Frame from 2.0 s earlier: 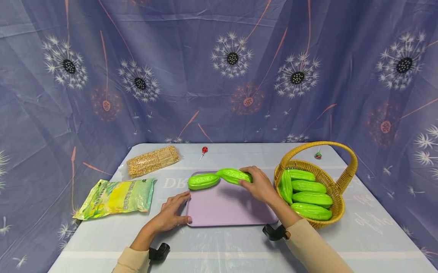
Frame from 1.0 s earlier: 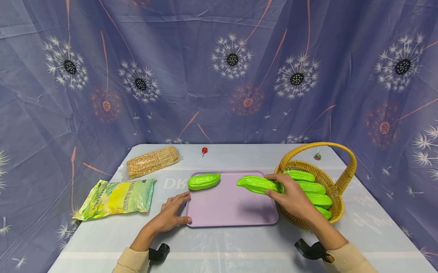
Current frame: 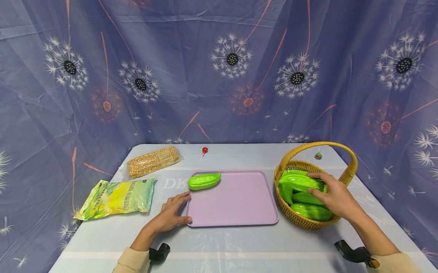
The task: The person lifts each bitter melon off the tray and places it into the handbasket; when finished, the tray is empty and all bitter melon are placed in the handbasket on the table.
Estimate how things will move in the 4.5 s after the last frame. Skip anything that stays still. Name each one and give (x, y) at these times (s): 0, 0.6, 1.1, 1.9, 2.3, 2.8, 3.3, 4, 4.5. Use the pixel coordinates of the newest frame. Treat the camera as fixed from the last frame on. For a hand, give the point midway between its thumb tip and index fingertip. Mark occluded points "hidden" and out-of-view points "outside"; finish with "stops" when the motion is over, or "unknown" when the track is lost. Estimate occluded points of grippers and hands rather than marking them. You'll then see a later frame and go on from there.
green bitter melon: (302, 184) (306, 175) (305, 172) (305, 174) stops
right hand: (309, 183) (315, 175) (314, 172) (314, 173) (314, 173) (312, 171) (309, 169) (298, 181) (283, 189)

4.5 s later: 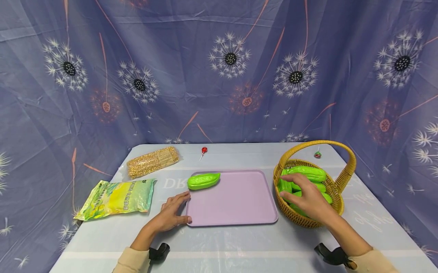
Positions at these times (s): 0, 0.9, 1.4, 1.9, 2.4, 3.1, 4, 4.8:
right hand: (282, 188) (242, 191) (227, 186) (219, 183) (211, 181) (204, 180) (202, 183) (205, 180)

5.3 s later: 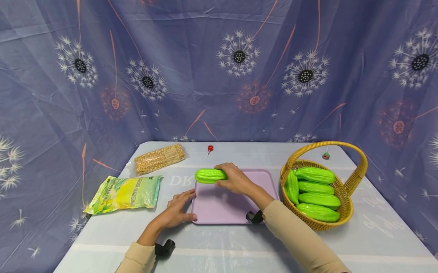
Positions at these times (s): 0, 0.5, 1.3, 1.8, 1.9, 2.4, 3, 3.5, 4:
green bitter melon: (212, 176) (218, 178) (241, 183) (266, 184) (274, 185) (302, 189) (319, 188) stops
right hand: (215, 177) (220, 179) (244, 185) (271, 187) (280, 188) (308, 191) (326, 190) stops

